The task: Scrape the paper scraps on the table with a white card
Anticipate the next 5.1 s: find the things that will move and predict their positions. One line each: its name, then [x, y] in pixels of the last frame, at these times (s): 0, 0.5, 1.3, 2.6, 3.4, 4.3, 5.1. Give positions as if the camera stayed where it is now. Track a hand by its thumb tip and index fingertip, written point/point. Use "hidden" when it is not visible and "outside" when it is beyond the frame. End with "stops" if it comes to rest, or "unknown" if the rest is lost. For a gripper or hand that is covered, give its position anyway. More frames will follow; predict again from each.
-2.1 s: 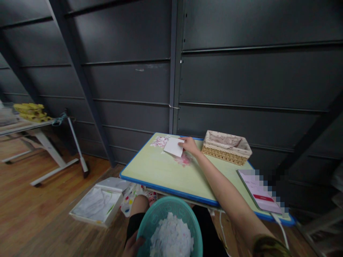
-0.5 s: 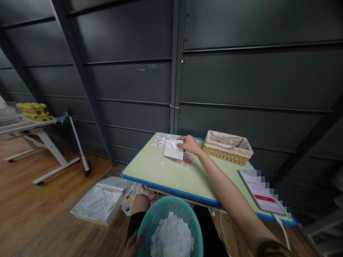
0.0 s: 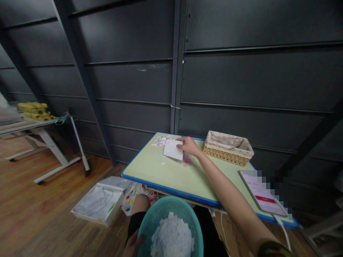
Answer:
white card: [174, 149] [171, 152] [176, 157] [177, 161] [174, 163] [150, 165] [179, 142]
teal plastic basket: [171, 232] [170, 232] [158, 227] [155, 227] [153, 226] hidden [173, 232]
left hand: [146, 235]/[145, 235] [145, 235]/[145, 233] [132, 225]/[133, 218] [127, 223]/[128, 210] [125, 223]/[128, 215] unknown
right hand: [179, 146]/[175, 141] [177, 151]/[173, 147] [184, 155]/[179, 153] [183, 159]/[179, 156] [180, 161]/[177, 158] [159, 177]/[152, 165] [186, 146]/[182, 139]

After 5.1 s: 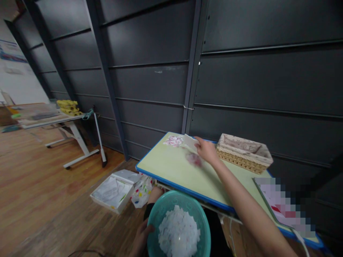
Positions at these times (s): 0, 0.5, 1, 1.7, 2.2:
left hand: [154, 226]/[156, 219] [156, 228]/[159, 224] [156, 232]/[160, 222] [155, 228]/[158, 223] [158, 196]/[160, 195]
right hand: [197, 147]/[194, 140] [197, 147]/[195, 148] [198, 148]/[196, 149] [193, 144]/[191, 144] [192, 144]/[191, 145]

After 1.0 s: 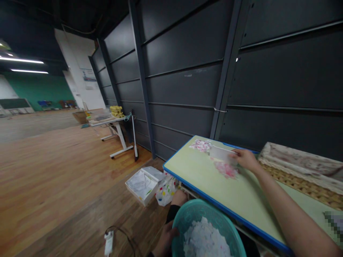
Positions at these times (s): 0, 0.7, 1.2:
white card: [222, 154] [216, 150] [215, 151]
left hand: [178, 233]/[183, 225] [177, 229]/[180, 225] [182, 198]/[184, 197]
right hand: [229, 154]/[228, 156] [223, 149]/[221, 150] [222, 150]/[220, 151]

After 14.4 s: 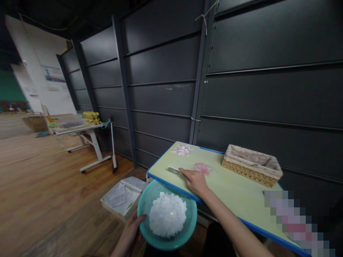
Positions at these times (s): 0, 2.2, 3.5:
white card: [175, 171] [188, 154] [178, 161]
right hand: [186, 176]/[179, 171] [194, 152]/[192, 149] [185, 164]/[182, 162]

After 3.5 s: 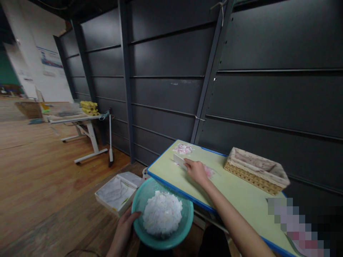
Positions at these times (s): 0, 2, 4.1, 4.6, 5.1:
white card: [180, 161] [186, 160] [177, 150] [185, 158] [181, 161]
right hand: [187, 165]/[184, 162] [195, 163]/[190, 162] [183, 149]/[179, 147] [192, 157]/[188, 156] [188, 162]/[184, 160]

